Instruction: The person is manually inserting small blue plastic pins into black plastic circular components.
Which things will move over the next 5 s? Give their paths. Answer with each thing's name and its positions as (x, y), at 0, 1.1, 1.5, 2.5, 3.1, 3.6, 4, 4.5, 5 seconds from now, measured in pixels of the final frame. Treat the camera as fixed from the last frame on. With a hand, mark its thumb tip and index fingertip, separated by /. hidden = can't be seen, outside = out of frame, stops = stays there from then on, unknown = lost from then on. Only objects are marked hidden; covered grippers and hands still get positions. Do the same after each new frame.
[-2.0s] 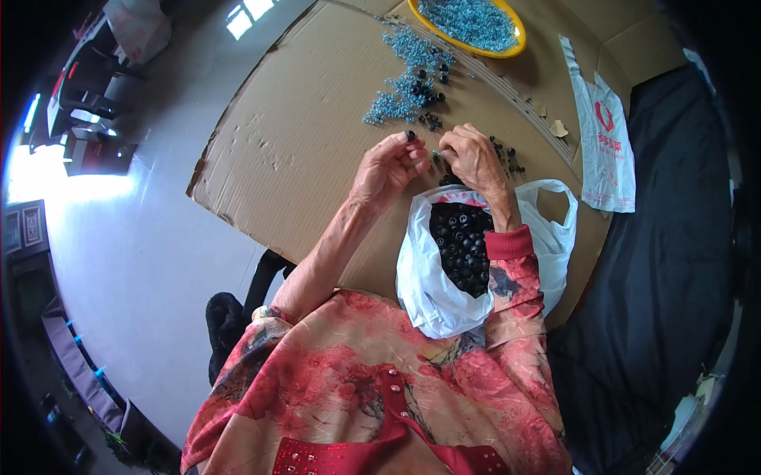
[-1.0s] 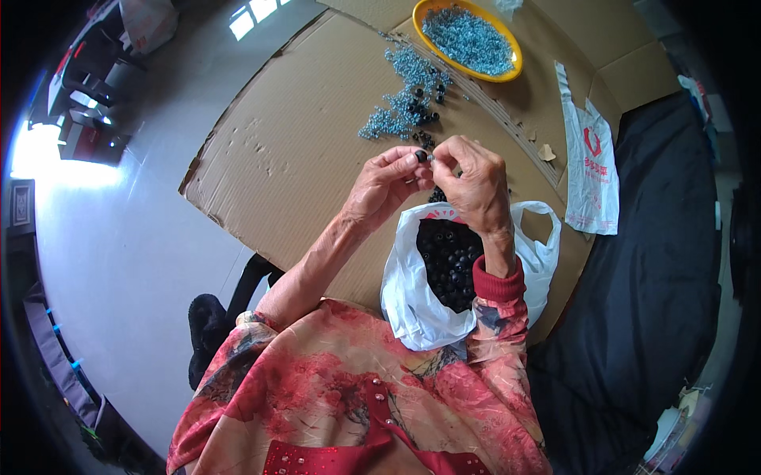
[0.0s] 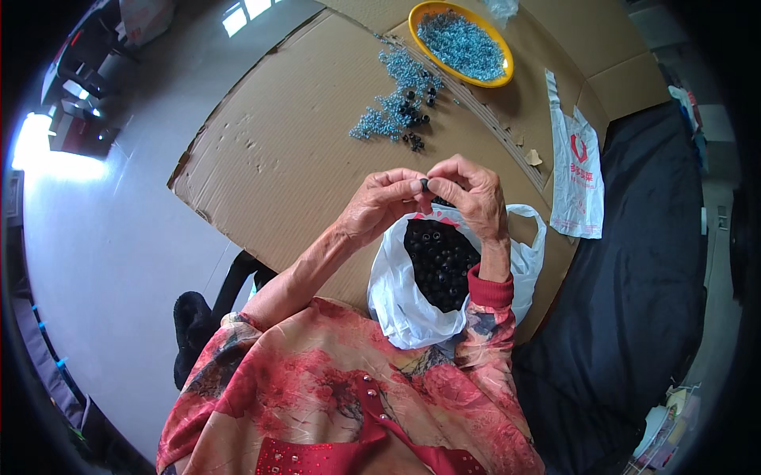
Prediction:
black round plastic shell: (424, 184) (391, 154) (389, 157) (383, 159) (415, 134) (452, 129) (463, 129) (458, 132) (462, 143)
small black plastic plunger: hidden hidden hidden (436, 151) (471, 131) (498, 127) (494, 133) (496, 133) (481, 144)
left hand: (414, 181)/(426, 185) (380, 154)/(394, 156) (381, 156)/(391, 159) (373, 158)/(383, 161) (405, 132)/(421, 138) (434, 126)/(457, 130) (447, 127)/(466, 132) (443, 130)/(459, 137) (447, 138)/(461, 139)
right hand: (432, 180)/(433, 175) (455, 103)/(460, 94) (448, 127)/(452, 126) (438, 157)/(436, 147) (473, 139)/(471, 124) (505, 136)/(499, 117) (504, 139)/(500, 125) (502, 133)/(497, 126) (490, 140)/(485, 133)

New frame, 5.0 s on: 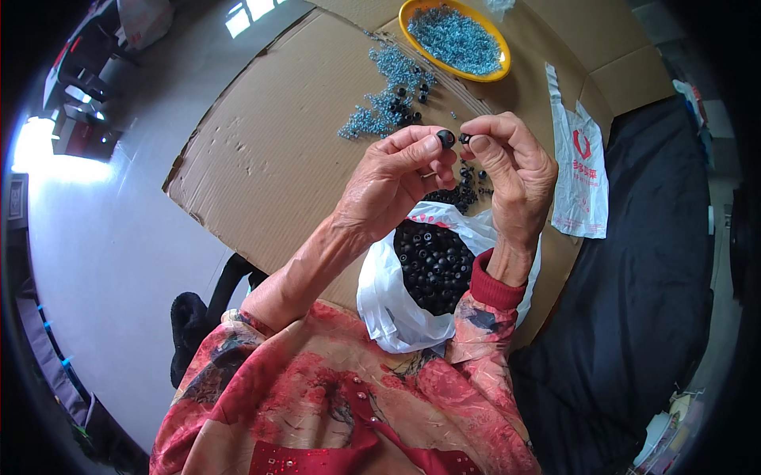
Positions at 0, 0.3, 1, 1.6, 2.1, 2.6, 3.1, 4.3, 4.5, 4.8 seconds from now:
black round plastic shell: (446, 139) (452, 143) (464, 149) (466, 155) (468, 152) (472, 160) (470, 159) (457, 171) (477, 173) (461, 216)
small black plastic plunger: (465, 139) (463, 141) (472, 144) (478, 151) (479, 143) (482, 152) (477, 151) hidden hidden hidden
left hand: (429, 134)/(446, 135) (433, 138)/(452, 135) (446, 145)/(464, 143) (445, 149)/(465, 149) (448, 146)/(468, 146) (457, 153)/(473, 151) (452, 150)/(467, 153) (440, 162)/(455, 157) (412, 147)/(429, 152) (370, 151)/(380, 154)
right hand: (474, 134)/(469, 128) (472, 136)/(468, 132) (482, 140)/(483, 136) (489, 150)/(489, 142) (484, 149)/(488, 137) (484, 167)/(493, 147) (470, 172)/(484, 143) (458, 177)/(467, 160) (476, 181)/(488, 164) (460, 224)/(470, 209)

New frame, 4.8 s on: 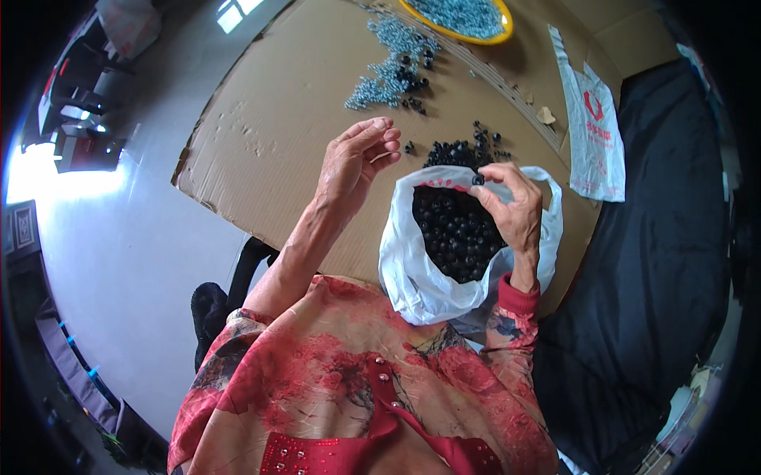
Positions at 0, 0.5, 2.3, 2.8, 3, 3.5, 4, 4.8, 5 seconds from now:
black round plastic shell: hidden hidden (452, 122) (445, 165) (429, 161) (369, 128) (366, 126) (366, 130) (370, 135)
small blue pin: hidden hidden hidden hidden hidden hidden (395, 121) (400, 139) hidden
left hand: (378, 121)/(389, 124) (379, 133)/(384, 134) (448, 133)/(457, 122) (434, 165)/(444, 162) (414, 155)/(427, 156) (359, 128)/(369, 128) (357, 126)/(366, 127) (356, 131)/(364, 129) (366, 137)/(373, 134)
right hand: (478, 189)/(487, 174) (474, 227)/(480, 211) (453, 130)/(465, 114) (448, 171)/(437, 151) (431, 167)/(430, 144) (399, 107)/(401, 103) (403, 119)/(402, 115) (401, 138)/(403, 136) (410, 126)/(410, 125)

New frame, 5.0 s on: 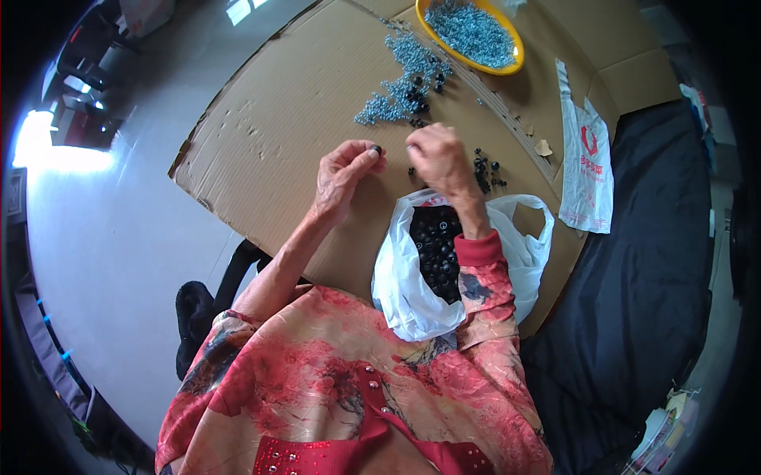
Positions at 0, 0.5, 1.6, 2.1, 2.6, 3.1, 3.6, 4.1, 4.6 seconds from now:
black round plastic shell: (376, 150) (415, 148) (424, 123) (448, 135) (453, 141) (460, 147) (459, 142) (399, 106) (401, 117)
small blue pin: hidden hidden (475, 124) (463, 137) (463, 140) (468, 146) hidden hidden hidden
left hand: (372, 150)/(379, 149) (412, 153)/(413, 146) (410, 122)/(428, 119) (431, 132)/(452, 133) (434, 135)/(455, 142) (445, 141)/(459, 144) (441, 140)/(462, 146) (380, 108)/(405, 110) (385, 117)/(405, 120)
right hand: (415, 145)/(415, 143) (484, 134)/(483, 122) (480, 125)/(479, 120) (476, 142)/(471, 132) (473, 144)/(472, 132) (479, 151)/(480, 142) (471, 157)/(481, 132) (481, 122)/(484, 112) (422, 164)/(420, 163)

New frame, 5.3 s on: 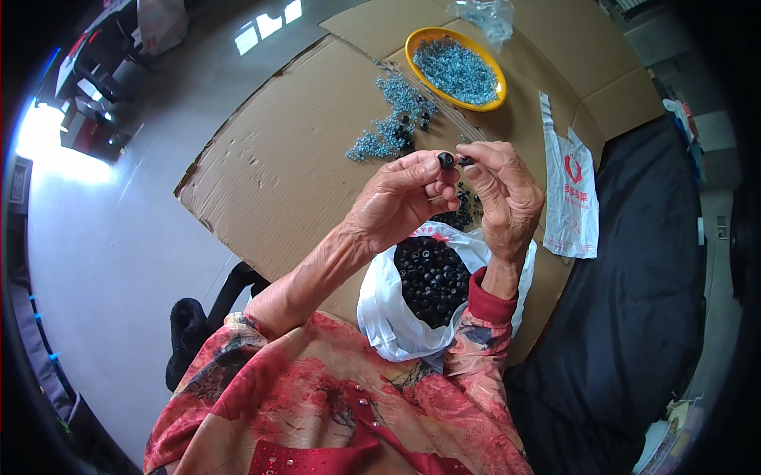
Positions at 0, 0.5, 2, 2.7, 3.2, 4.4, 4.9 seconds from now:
black round plastic shell: (446, 160) (452, 169) (461, 176) (466, 184) (468, 184) (468, 189) (460, 192)
small black plastic plunger: (466, 162) (472, 166) (470, 172) (479, 177) (483, 178) (479, 183) (476, 188)
left hand: (430, 158)/(451, 159) (436, 164)/(454, 165) (446, 172)/(463, 173) (448, 178)/(466, 178) (453, 180)/(469, 181) (449, 181)/(464, 185) (447, 172)/(459, 185)
right hand: (470, 163)/(467, 149) (478, 170)/(474, 155) (480, 172)/(480, 165) (483, 178)/(484, 170) (484, 179)/(486, 173) (465, 202)/(483, 179) (459, 203)/(471, 179)

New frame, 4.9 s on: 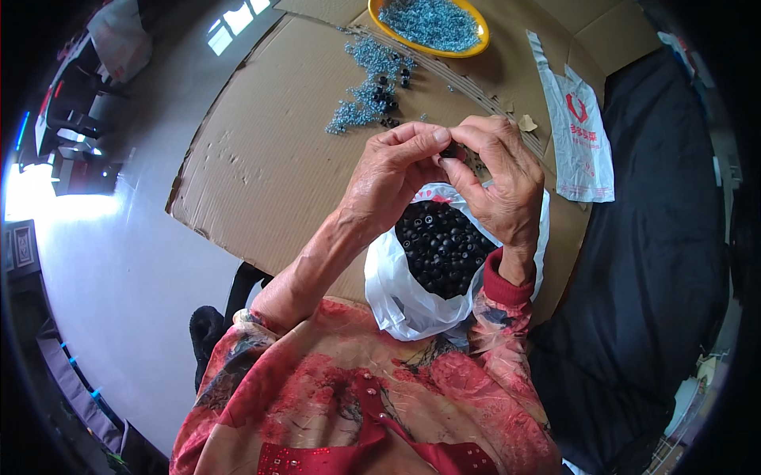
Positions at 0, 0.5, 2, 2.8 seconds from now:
black round plastic shell: (449, 148) (458, 155) (462, 165) (447, 166)
left hand: (431, 128)/(448, 140) (442, 145)/(467, 152) (444, 152)/(462, 166) (424, 150)/(451, 163)
right hand: (451, 161)/(457, 132) (457, 167)/(468, 140) (461, 171)/(471, 153) (447, 177)/(456, 152)

